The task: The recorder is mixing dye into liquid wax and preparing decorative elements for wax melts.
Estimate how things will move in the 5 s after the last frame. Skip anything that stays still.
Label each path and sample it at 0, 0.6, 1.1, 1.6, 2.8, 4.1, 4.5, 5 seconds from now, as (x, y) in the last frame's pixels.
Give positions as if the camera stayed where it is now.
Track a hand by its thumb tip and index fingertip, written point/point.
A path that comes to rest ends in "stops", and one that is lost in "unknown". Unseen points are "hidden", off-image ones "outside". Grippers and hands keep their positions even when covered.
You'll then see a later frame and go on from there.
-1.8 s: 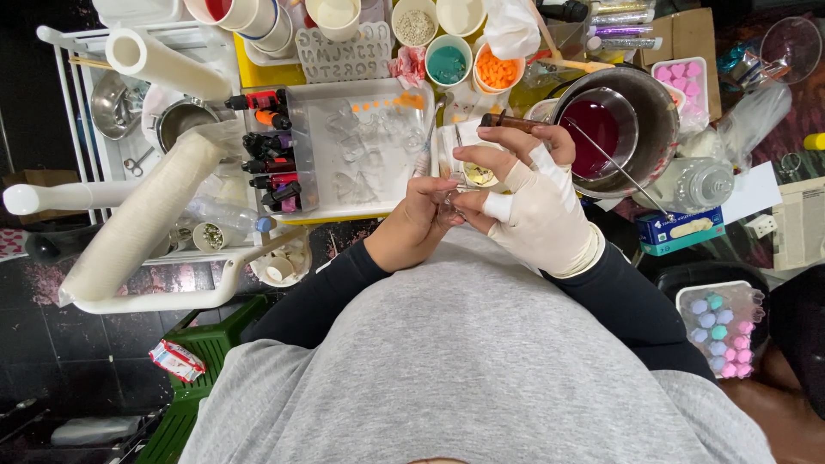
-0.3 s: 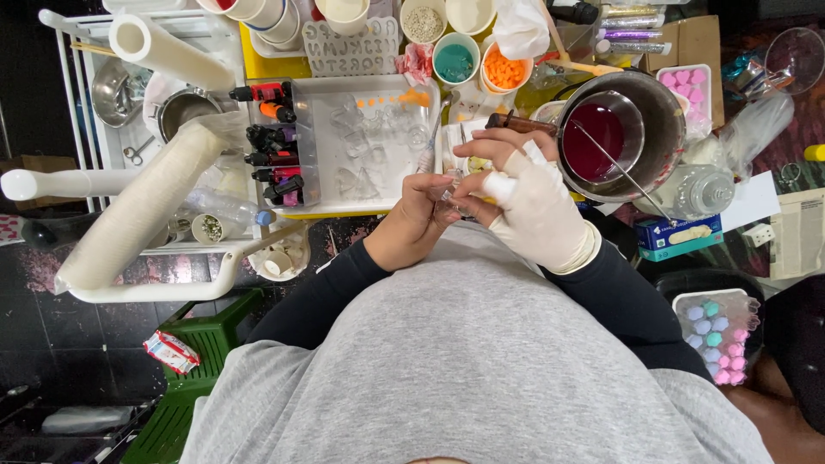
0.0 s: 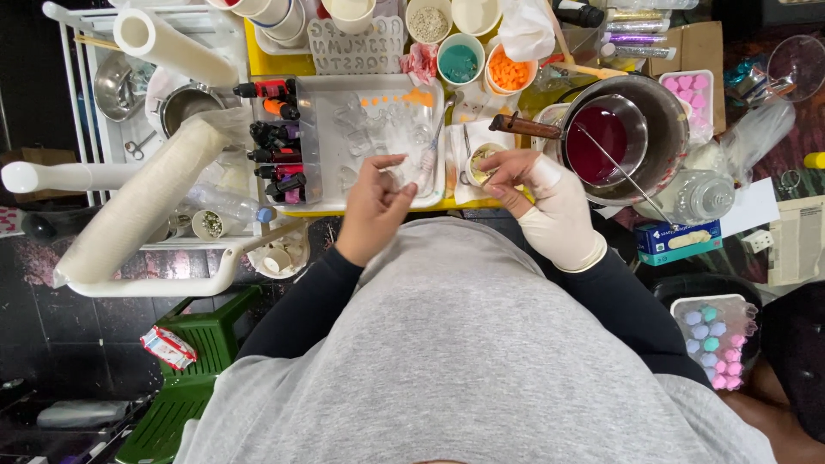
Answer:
small clear plastic mold: hidden hidden hidden (409, 198) (375, 214) (393, 212) (407, 211) (442, 221)
left hand: (413, 189)/(402, 163) (410, 181)/(395, 150) (397, 192)/(384, 160) (393, 171)/(425, 173) (372, 183)/(395, 176) (394, 183)/(397, 202) (415, 182)/(413, 198) (461, 197)/(467, 207)
right hand: (490, 189)/(499, 184) (475, 205)/(482, 199) (466, 203)/(473, 197) (427, 208)/(427, 193) (426, 184)/(423, 170) (494, 160)/(492, 157) (482, 167)/(488, 168) (478, 208)/(479, 206)

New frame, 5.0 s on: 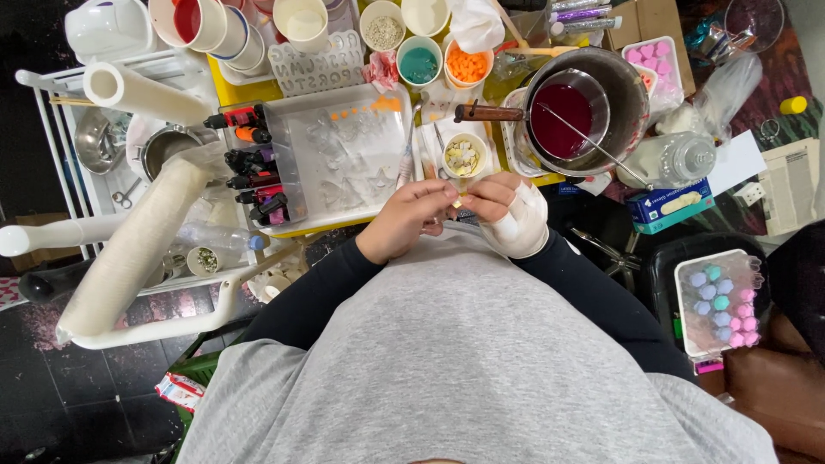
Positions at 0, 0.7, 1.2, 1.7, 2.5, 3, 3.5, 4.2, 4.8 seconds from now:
small clear plastic mold: (433, 219) hidden hidden hidden (402, 187) (404, 187) (420, 200) (422, 205) (423, 206)
small yellow adhesive dot: (456, 204) (442, 201) (441, 187) (444, 194) (430, 197) (417, 194) hidden hidden hidden
left hand: (448, 193)/(455, 201) (437, 193)/(442, 205) (437, 192)/(445, 203) (436, 196)/(436, 204) (399, 160)/(410, 184) (396, 161)/(414, 183) (410, 176)/(434, 190) (413, 178)/(438, 192) (417, 182)/(436, 193)
right hand: (464, 201)/(464, 198) (448, 210)/(449, 199) (449, 205)/(448, 193) (461, 190)/(454, 185) (444, 229)/(442, 217) (436, 212)/(441, 206) (432, 213)/(427, 202) stops

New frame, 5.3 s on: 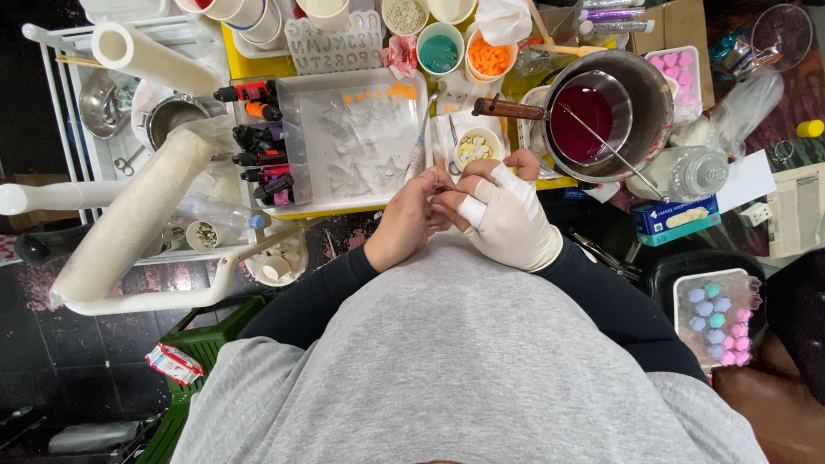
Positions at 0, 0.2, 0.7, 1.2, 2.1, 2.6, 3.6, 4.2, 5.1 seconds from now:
small clear plastic mold: (434, 201) (436, 197) (438, 196) (437, 196) (438, 194) (427, 189) (413, 170) hidden hidden
left hand: (428, 175)/(449, 191) (427, 170)/(450, 190) (432, 168)/(454, 186) (432, 169)/(452, 190) (432, 168)/(451, 186) (420, 162)/(430, 180) (354, 193)/(378, 204) (359, 201)/(372, 207) (395, 186)/(415, 203)
right hand: (441, 210)/(441, 198) (448, 208)/(454, 197) (448, 206)/(450, 194) (446, 209)/(448, 194) (450, 205)/(448, 191) (449, 215)/(444, 199) (411, 162)/(410, 125) (391, 156)/(375, 148) (422, 216)/(410, 213)

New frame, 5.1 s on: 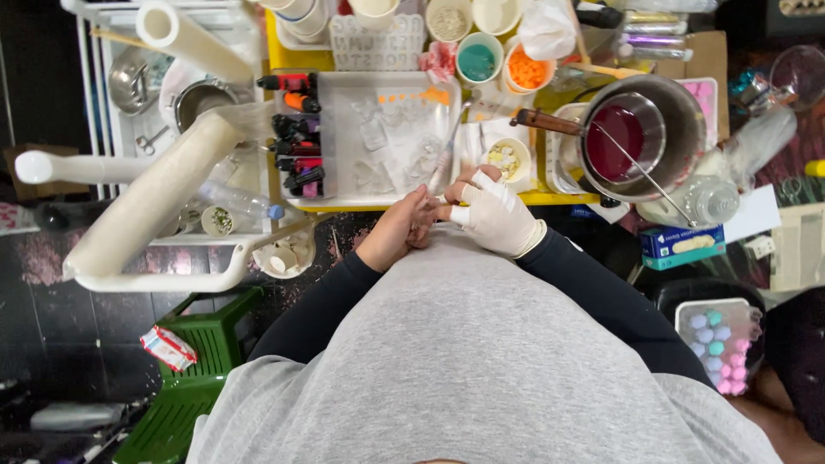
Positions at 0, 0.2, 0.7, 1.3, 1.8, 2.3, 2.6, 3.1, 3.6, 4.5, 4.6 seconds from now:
small clear plastic mold: (427, 211) (421, 209) (428, 213) (425, 212) (431, 209) (437, 209) (443, 211) (452, 236) (460, 217) hidden hidden
small yellow adhesive dot: hidden hidden hidden hidden hidden hidden (487, 189) (485, 216) (475, 189) stops
left hand: (421, 188)/(439, 207) (422, 181)/(433, 206) (429, 188)/(441, 208) (427, 186)/(437, 206) (434, 185)/(439, 202) (443, 184)/(451, 201) (457, 188)/(460, 197) (480, 214)/(481, 225) (467, 190)/(473, 193) stops
right hand: (451, 219)/(440, 216) (481, 192)/(480, 184) (501, 168)/(498, 167) (505, 164)/(499, 160) (504, 165)/(496, 154) (506, 174)/(498, 167) (492, 203)/(497, 197) (481, 235)/(491, 224) (482, 199)/(493, 189) (483, 193)/(490, 189) (482, 191)/(491, 189)

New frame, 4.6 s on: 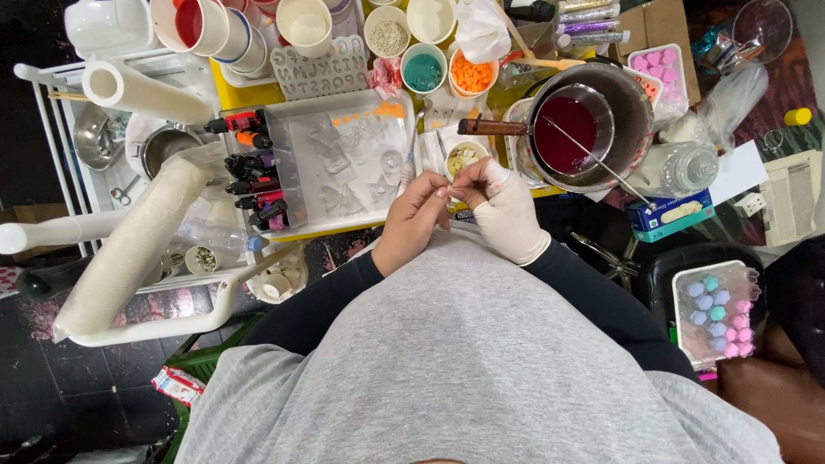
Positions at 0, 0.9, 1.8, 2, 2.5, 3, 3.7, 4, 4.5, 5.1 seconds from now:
small yellow adhesive dot: (449, 189) (427, 203) hidden hidden hidden hidden hidden hidden hidden hidden
left hand: (444, 191)/(450, 196) (405, 161)/(431, 181) (399, 168)/(445, 186) (398, 167)/(447, 187) (400, 167)/(445, 187) (401, 168)/(445, 186) (399, 168)/(442, 184) stops
right hand: (453, 190)/(461, 187) (434, 207)/(440, 203) (436, 216)/(437, 206) (434, 219)/(436, 209) (432, 215)/(436, 208) (434, 211)/(436, 202) (433, 213)/(436, 208) (430, 214)/(433, 209) stops

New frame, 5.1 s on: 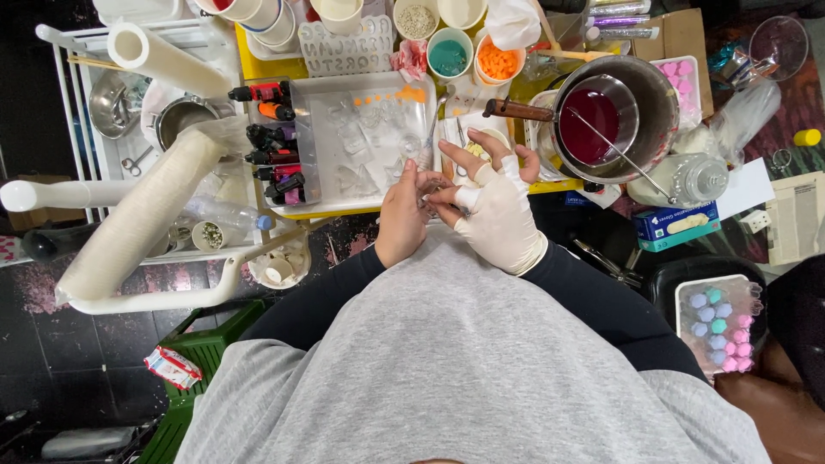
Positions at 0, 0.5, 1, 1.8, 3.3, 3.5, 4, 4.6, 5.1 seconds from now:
small clear plastic mold: (424, 197) (422, 193) (412, 195) (384, 167) hidden hidden hidden hidden hidden
small clear plastic mold: hidden hidden hidden hidden (419, 206) (403, 192) (395, 203) stops
left hand: (405, 163)/(447, 179) (402, 163)/(429, 180) (388, 167)/(419, 181) (359, 201)/(357, 199) (408, 174)/(434, 201) (390, 158)/(405, 183) (383, 167)/(402, 201) (389, 167)/(406, 197) (391, 169)/(407, 195)
right hand: (438, 211)/(439, 206) (452, 201)/(460, 189) (433, 213)/(435, 197) (381, 171)/(385, 164) (442, 219)/(431, 212) (453, 191)/(449, 177) (482, 163)/(480, 161) (481, 160)/(479, 158) (488, 156)/(484, 148)

